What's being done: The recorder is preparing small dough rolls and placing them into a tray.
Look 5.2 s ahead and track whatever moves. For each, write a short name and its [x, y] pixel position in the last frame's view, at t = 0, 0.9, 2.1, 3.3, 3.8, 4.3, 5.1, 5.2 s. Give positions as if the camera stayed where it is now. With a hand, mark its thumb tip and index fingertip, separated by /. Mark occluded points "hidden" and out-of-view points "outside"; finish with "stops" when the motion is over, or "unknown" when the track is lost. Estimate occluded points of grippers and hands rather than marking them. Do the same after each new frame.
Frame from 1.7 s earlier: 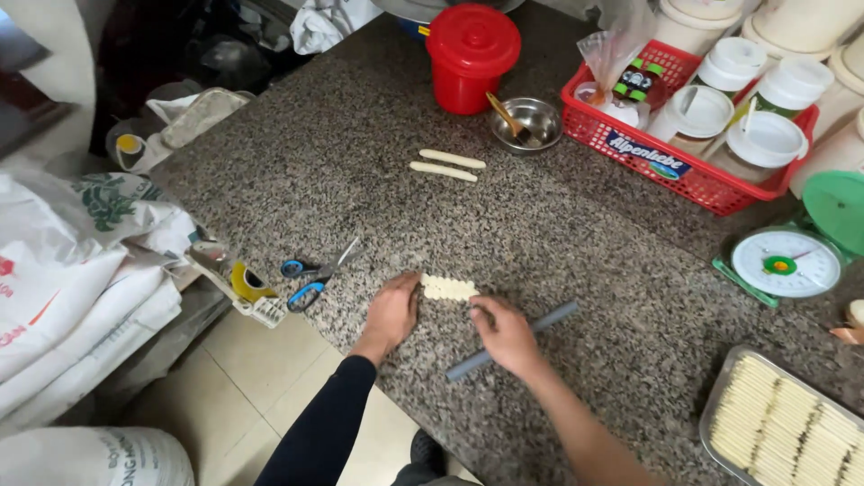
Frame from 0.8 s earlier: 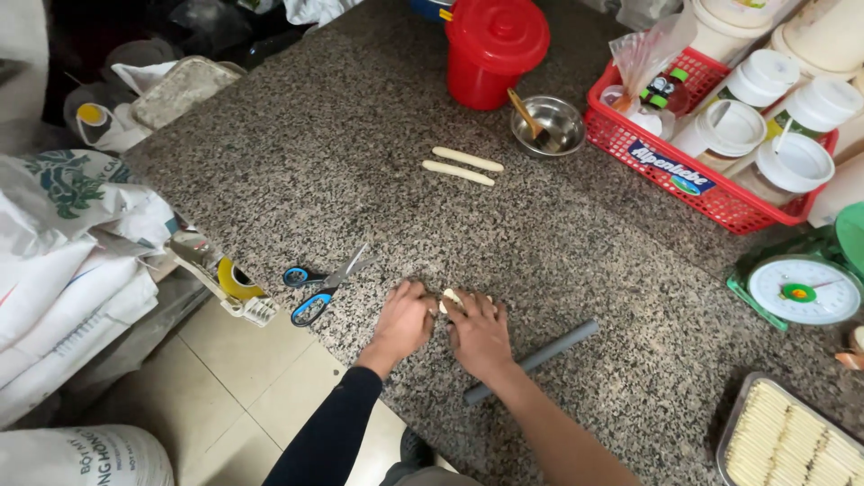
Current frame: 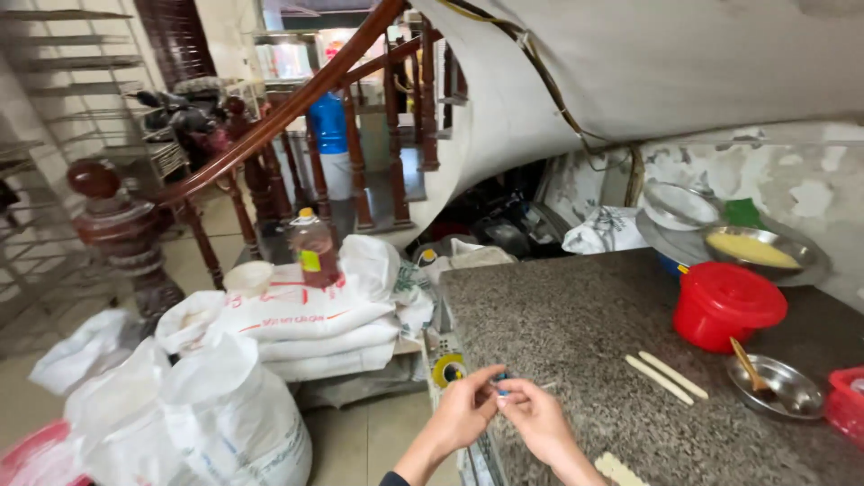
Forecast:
small dough piece: [497, 392] [595, 474] outside outside outside stops
left hand: [500, 400]/[502, 368] [593, 482]/[593, 454] outside outside outside outside outside outside
right hand: [501, 402]/[501, 384] [601, 484]/[605, 453] outside outside outside outside outside outside

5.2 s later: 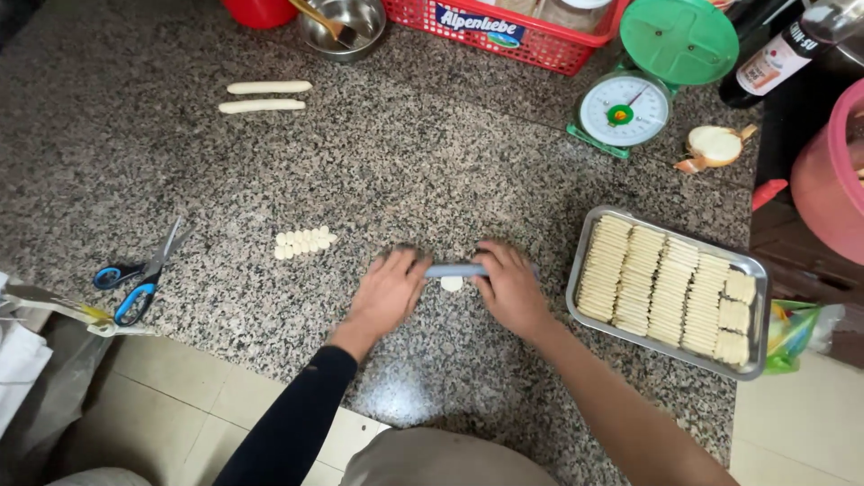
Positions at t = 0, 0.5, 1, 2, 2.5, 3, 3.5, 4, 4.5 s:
grey rolling pin: [452, 270] [451, 280] [450, 292] [411, 260] stops
left hand: [423, 281]/[427, 257] [434, 251]/[423, 224] [425, 299]/[425, 272] [451, 289]/[453, 265] [448, 296]/[447, 273] [443, 300]/[440, 273] [443, 306]/[439, 277] [447, 317]/[442, 285] [446, 323]/[440, 290]
right hand: [473, 280]/[478, 264] [476, 249]/[482, 228] [474, 288]/[480, 259] [472, 297]/[470, 281] [463, 306]/[459, 273] [454, 307]/[454, 276] [453, 309]/[453, 280] [457, 318]/[457, 289] [452, 324]/[455, 294]

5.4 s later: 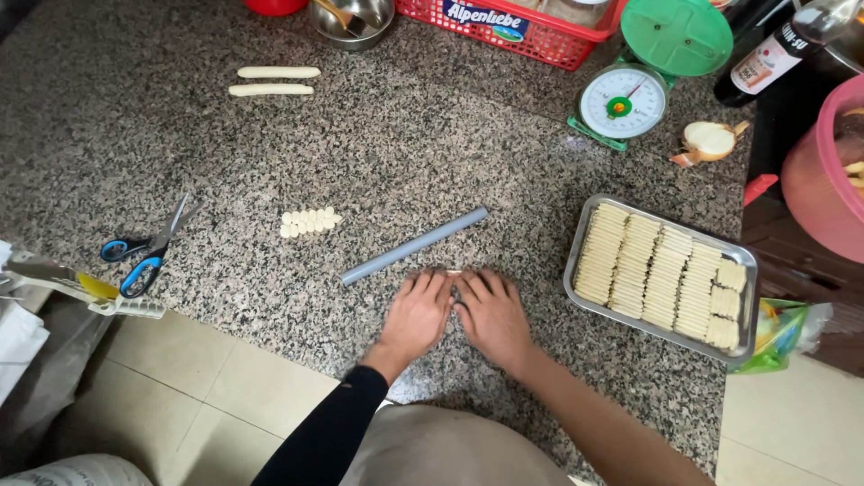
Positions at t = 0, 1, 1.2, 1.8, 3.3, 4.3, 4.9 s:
small dough piece: [454, 273] [451, 284] [463, 289] [480, 299] stops
left hand: [450, 304]/[445, 277] [442, 289]/[444, 279] [454, 296]/[455, 288] [482, 313]/[479, 278] [475, 315]/[475, 280] [472, 315]/[472, 281] [479, 317]/[477, 283]
right hand: [458, 308]/[460, 279] [461, 286]/[461, 279] [475, 295]/[475, 288] [485, 316]/[491, 282] [485, 318]/[490, 284] stops

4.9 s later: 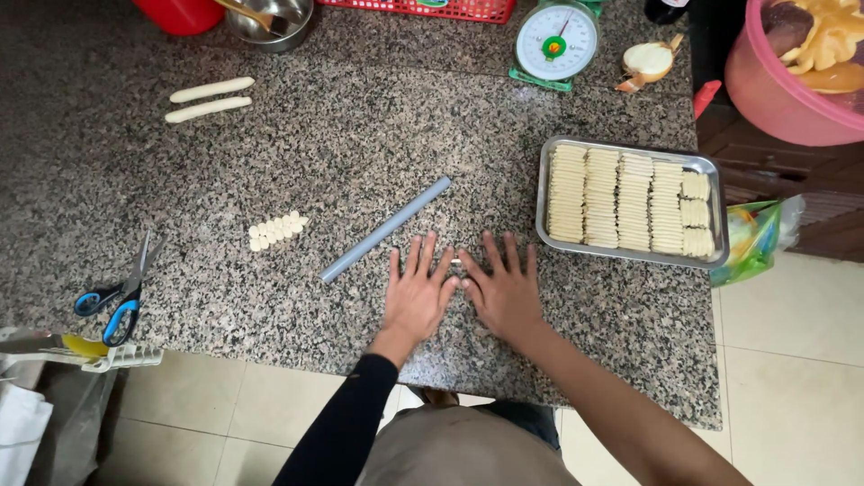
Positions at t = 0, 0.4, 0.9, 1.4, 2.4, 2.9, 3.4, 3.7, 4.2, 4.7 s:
small dough piece: [456, 261] [458, 260] [457, 264] [461, 273] [639, 210] [655, 155] [648, 153] [647, 153] hidden hidden
left hand: [456, 279]/[448, 248] [450, 276]/[443, 244] [448, 285]/[441, 251] [443, 278]/[444, 260] [623, 218]/[622, 212] [638, 164]/[635, 159] [631, 163]/[630, 154] [622, 173]/[630, 156] [627, 195]/[629, 175] [425, 261]/[407, 227]
right hand: [465, 284]/[462, 250] [471, 281]/[469, 246] [470, 288]/[471, 252] [477, 276]/[476, 263] [654, 226]/[656, 224] [671, 170]/[672, 167] [665, 167]/[668, 164] [673, 169]/[671, 165] [669, 189]/[668, 175] [464, 225]/[456, 208]

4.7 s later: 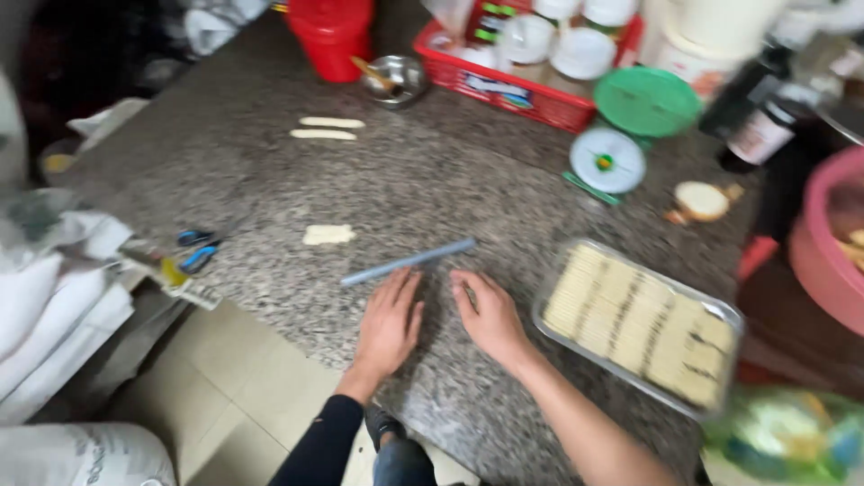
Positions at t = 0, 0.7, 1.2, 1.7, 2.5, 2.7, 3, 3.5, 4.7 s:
small dough piece: hidden hidden [294, 245] [297, 259] [397, 288] [419, 297] [436, 306] [431, 318] [424, 316]
left hand: [419, 307]/[414, 274] [273, 252]/[277, 237] [279, 246]/[284, 228] [281, 258]/[291, 250] [382, 285]/[393, 282] [411, 293]/[417, 289] [428, 305]/[431, 294] [427, 313]/[430, 308] [409, 330]/[417, 310]
right hand: [458, 288]/[458, 273] [305, 265]/[312, 249] [294, 249]/[293, 231] [295, 245]/[291, 229] [400, 285]/[403, 288] [425, 295]/[425, 297] [440, 306]/[438, 305] [431, 313]/[432, 317] [424, 335]/[428, 307]

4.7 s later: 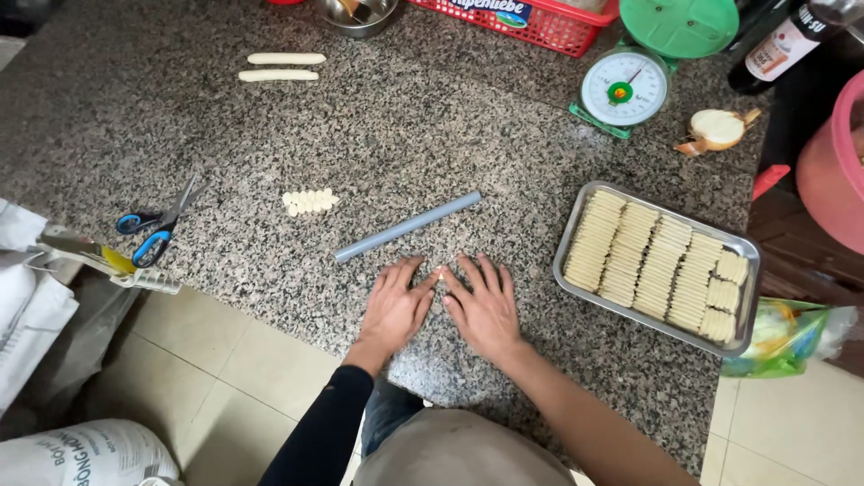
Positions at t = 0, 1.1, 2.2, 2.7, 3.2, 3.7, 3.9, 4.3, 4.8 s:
grey rolling pin: [408, 225] [408, 225] [441, 270] [440, 262] [442, 258] [438, 266] [440, 268] [442, 274] [428, 258]
left hand: [429, 295]/[435, 273] [421, 277]/[416, 246] [423, 272]/[416, 243] [423, 245]/[421, 215] [421, 267]/[422, 240] [421, 248]/[411, 220] [421, 255]/[412, 225] [423, 272]/[417, 238] [391, 292]/[399, 263]
right hand: [445, 299]/[445, 267] [449, 302]/[449, 271] [462, 263]/[465, 238] [457, 234]/[460, 208] [461, 265]/[467, 244] [458, 244]/[465, 229] [461, 249]/[464, 226] [464, 266]/[467, 233] [467, 290]/[468, 257]

